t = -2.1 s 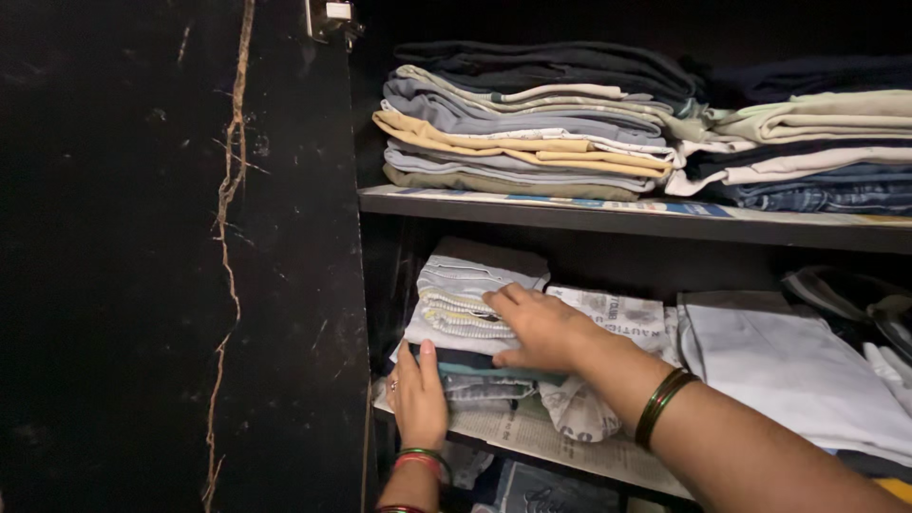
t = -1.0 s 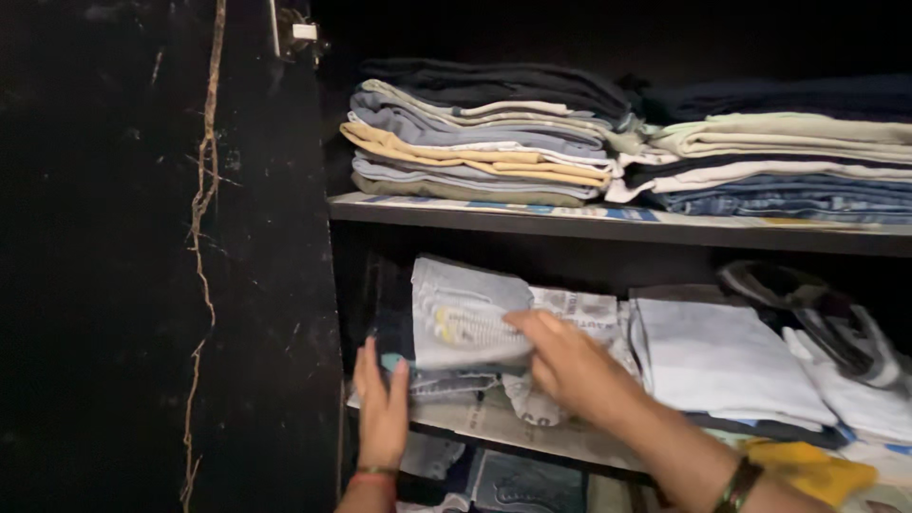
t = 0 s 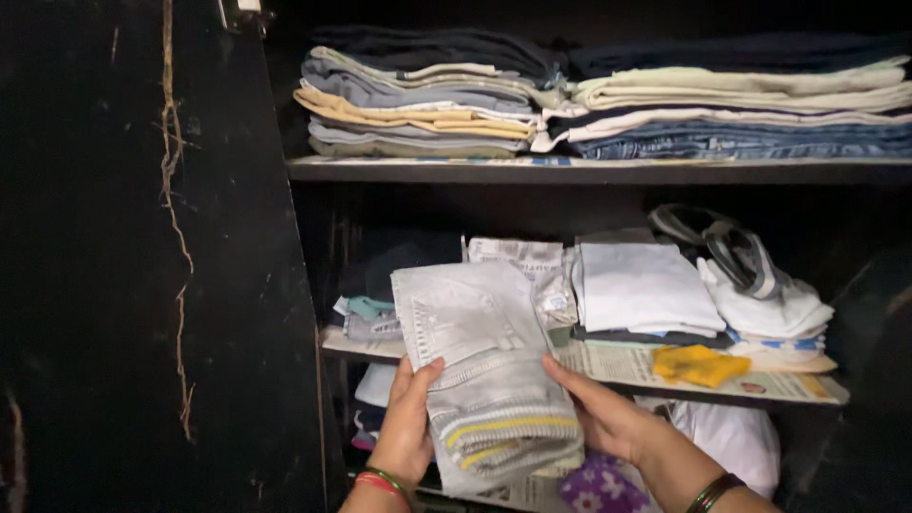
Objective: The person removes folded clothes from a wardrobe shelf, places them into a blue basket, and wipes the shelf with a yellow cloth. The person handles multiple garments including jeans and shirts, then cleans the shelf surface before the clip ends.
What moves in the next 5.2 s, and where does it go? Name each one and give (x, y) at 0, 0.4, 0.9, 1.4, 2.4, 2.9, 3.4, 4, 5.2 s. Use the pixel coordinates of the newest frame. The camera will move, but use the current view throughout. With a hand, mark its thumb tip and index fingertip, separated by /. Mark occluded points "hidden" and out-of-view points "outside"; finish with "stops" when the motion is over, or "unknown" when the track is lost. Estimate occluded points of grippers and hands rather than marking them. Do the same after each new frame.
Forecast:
light gray folded jeans with striped waistband: (484, 373) (481, 430) outside outside outside hidden hidden hidden hidden
black folded garment: (395, 256) (395, 256) (395, 256) (395, 256) (395, 256) (395, 256) (395, 256) (396, 276) (401, 273)
teal garment: (368, 306) (368, 306) (368, 306) (368, 306) (368, 306) (368, 306) (368, 306) (368, 306) (390, 301)
left hand: (436, 364)/(442, 345) (371, 379)/(403, 362) outside/(358, 497) outside (406, 377)/(405, 373) (398, 318)/(394, 311) (359, 290)/(340, 286) (339, 292)/(346, 297) (342, 293)/(350, 282)
right hand: (548, 359)/(526, 374) (552, 439)/(547, 406) outside outside (505, 359)/(502, 353) (517, 343)/(510, 341) (462, 307)/(461, 272) (429, 312)/(423, 271) (439, 301)/(426, 275)

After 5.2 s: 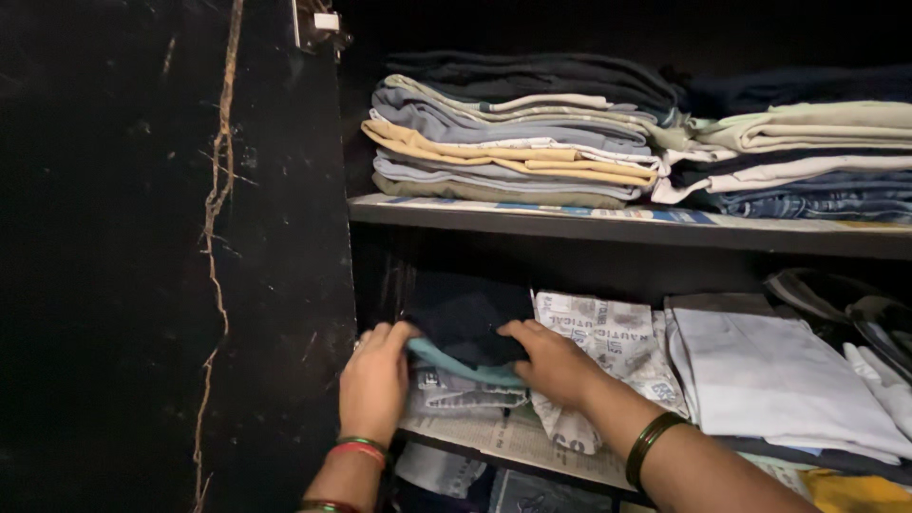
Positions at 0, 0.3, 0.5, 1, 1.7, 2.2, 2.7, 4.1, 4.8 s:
black folded garment: (467, 322) (470, 320) (467, 321) (458, 318) (449, 319) (448, 317) (466, 310) (569, 456) outside
teal garment: (459, 366) (460, 371) (453, 366) (442, 366) (423, 365) (419, 363) (462, 372) stops
left hand: (400, 351)/(411, 338) (401, 356)/(410, 340) (399, 367)/(406, 336) (422, 375)/(412, 362) (423, 376)/(409, 359) (427, 378)/(416, 367) (418, 383)/(403, 362) (530, 465)/(530, 444) (528, 468)/(579, 466)
right hand: (519, 369)/(502, 333) (523, 368)/(503, 332) (523, 369)/(504, 333) (489, 344)/(491, 320) (455, 388)/(460, 318) (456, 376)/(461, 324) (499, 340)/(489, 321) (647, 458)/(640, 437) outside/(650, 474)

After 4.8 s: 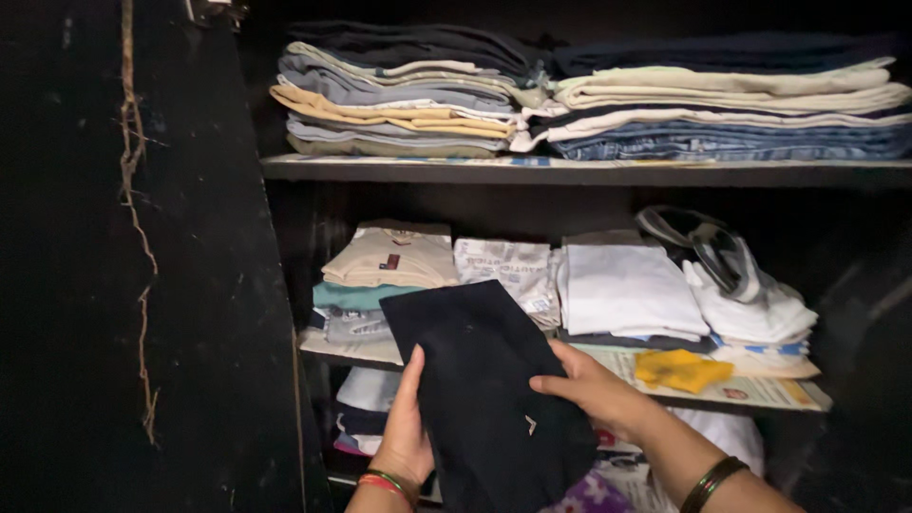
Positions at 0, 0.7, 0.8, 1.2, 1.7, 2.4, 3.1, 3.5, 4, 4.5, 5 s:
black folded garment: (489, 392) (585, 387) (589, 388) (561, 419) outside outside outside stops
left hand: (420, 353)/(463, 353) (485, 343)/(529, 326) (489, 347)/(536, 330) (453, 375)/(506, 347) (322, 417)/(403, 407) outside/(328, 500) (396, 484)/(389, 450) (428, 404)/(424, 378) (452, 361)/(440, 341) (457, 344)/(447, 346) (428, 288)/(426, 249)
right hand: (532, 386)/(519, 355) (638, 427)/(589, 397) (635, 430)/(579, 404) (694, 442)/(640, 412) outside/(606, 496) outside (515, 500)/(518, 453) (550, 390)/(543, 360) (536, 311)/(534, 282) (507, 320)/(519, 292) (509, 320)/(522, 295)

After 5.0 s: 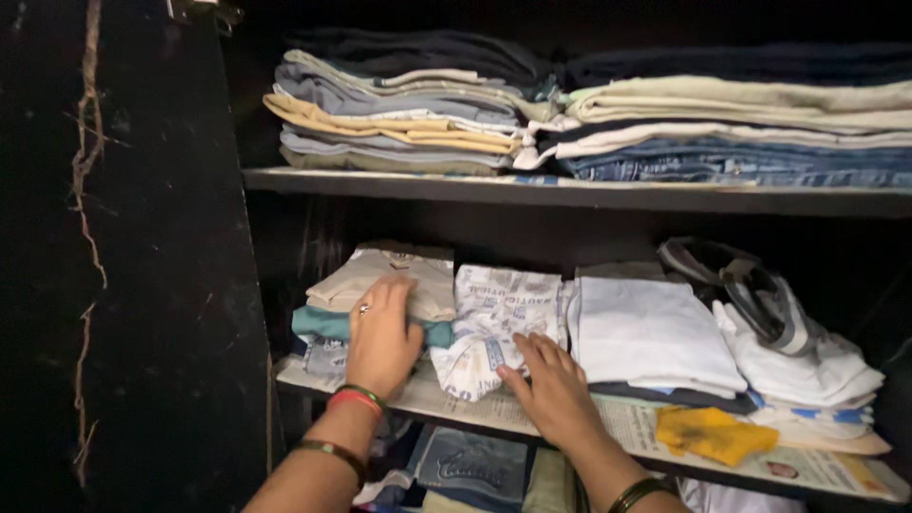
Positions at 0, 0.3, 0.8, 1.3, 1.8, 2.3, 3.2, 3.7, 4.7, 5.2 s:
beige folded shirt with emblem: (392, 281) (391, 275) (384, 276) (491, 328) (528, 356) (524, 361) (538, 395) outside outside outside
left hand: (411, 326)/(411, 281) (419, 319)/(408, 271) (427, 281)/(415, 269) (563, 329)/(552, 317) (501, 362)/(497, 359) (468, 351)/(465, 366) (494, 405)/(491, 349) outside/(430, 462) outside outside
right hand: (503, 367)/(521, 337) (503, 364)/(522, 333) (505, 366)/(521, 335) (579, 339)/(565, 338) (588, 334)/(572, 334) (581, 345)/(567, 340) (594, 404)/(580, 361) outside outside outside

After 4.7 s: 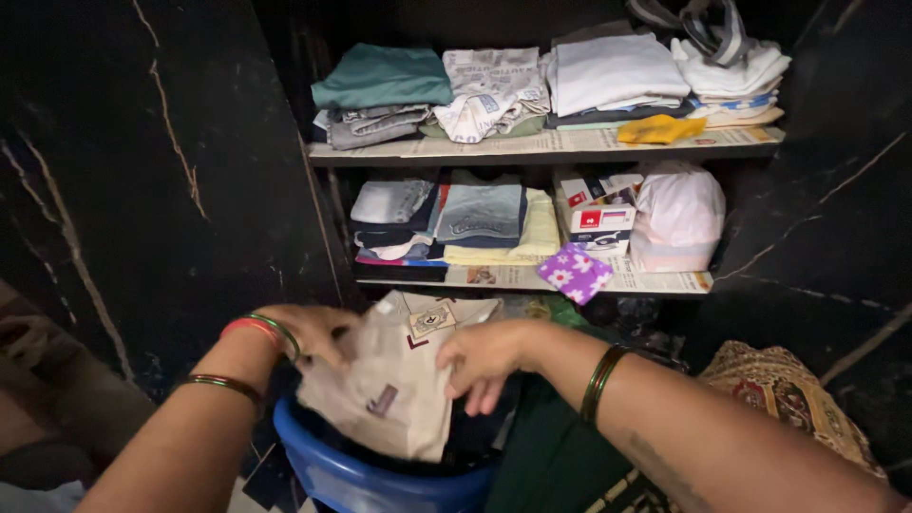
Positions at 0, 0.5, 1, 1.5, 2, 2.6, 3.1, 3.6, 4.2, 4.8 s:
beige folded shirt with emblem: (396, 373) (395, 381) (506, 152) stops
teal garment: (385, 78) (385, 78) (385, 78) (385, 78) (385, 78) (380, 78) (486, 98) (510, 117) (508, 117) (531, 103)
left hand: (344, 367)/(363, 319) (411, 331)/(413, 292) (442, 222)/(439, 199) (416, 124)/(398, 89) (402, 74)/(361, 65) (380, 82)/(353, 76) (378, 87)/(363, 84) (421, 70)/(405, 74) (453, 74)/(418, 45) (499, 37)/(496, 22)
right hand: (451, 394)/(440, 370) (475, 330)/(471, 312) (499, 196)/(498, 176) (518, 135)/(512, 124) (481, 77)/(477, 73) (442, 88)/(424, 75) (547, 48)/(541, 42) (587, 112)/(600, 82) (587, 83)/(601, 75) (580, 86)/(607, 63)

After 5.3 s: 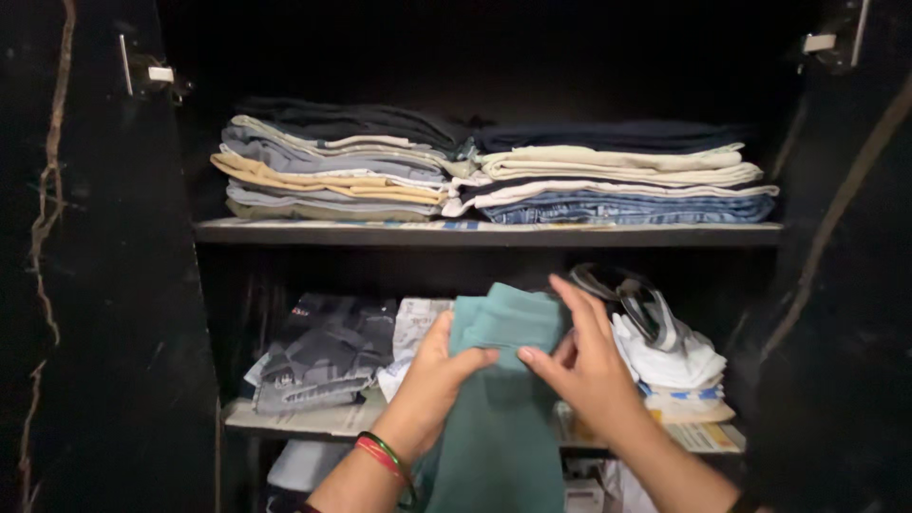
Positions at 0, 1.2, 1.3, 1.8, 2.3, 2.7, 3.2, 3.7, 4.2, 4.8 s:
teal garment: (502, 399) outside outside outside outside outside outside outside outside outside
left hand: (491, 352)/(487, 317) (529, 441)/(551, 446) (553, 468)/(561, 458) (475, 456)/(513, 479) outside outside outside outside outside outside
right hand: (528, 354)/(556, 285) (566, 500)/(570, 459) (568, 489)/(576, 455) outside (592, 483)/(545, 464) (593, 461)/(549, 451) outside outside outside outside

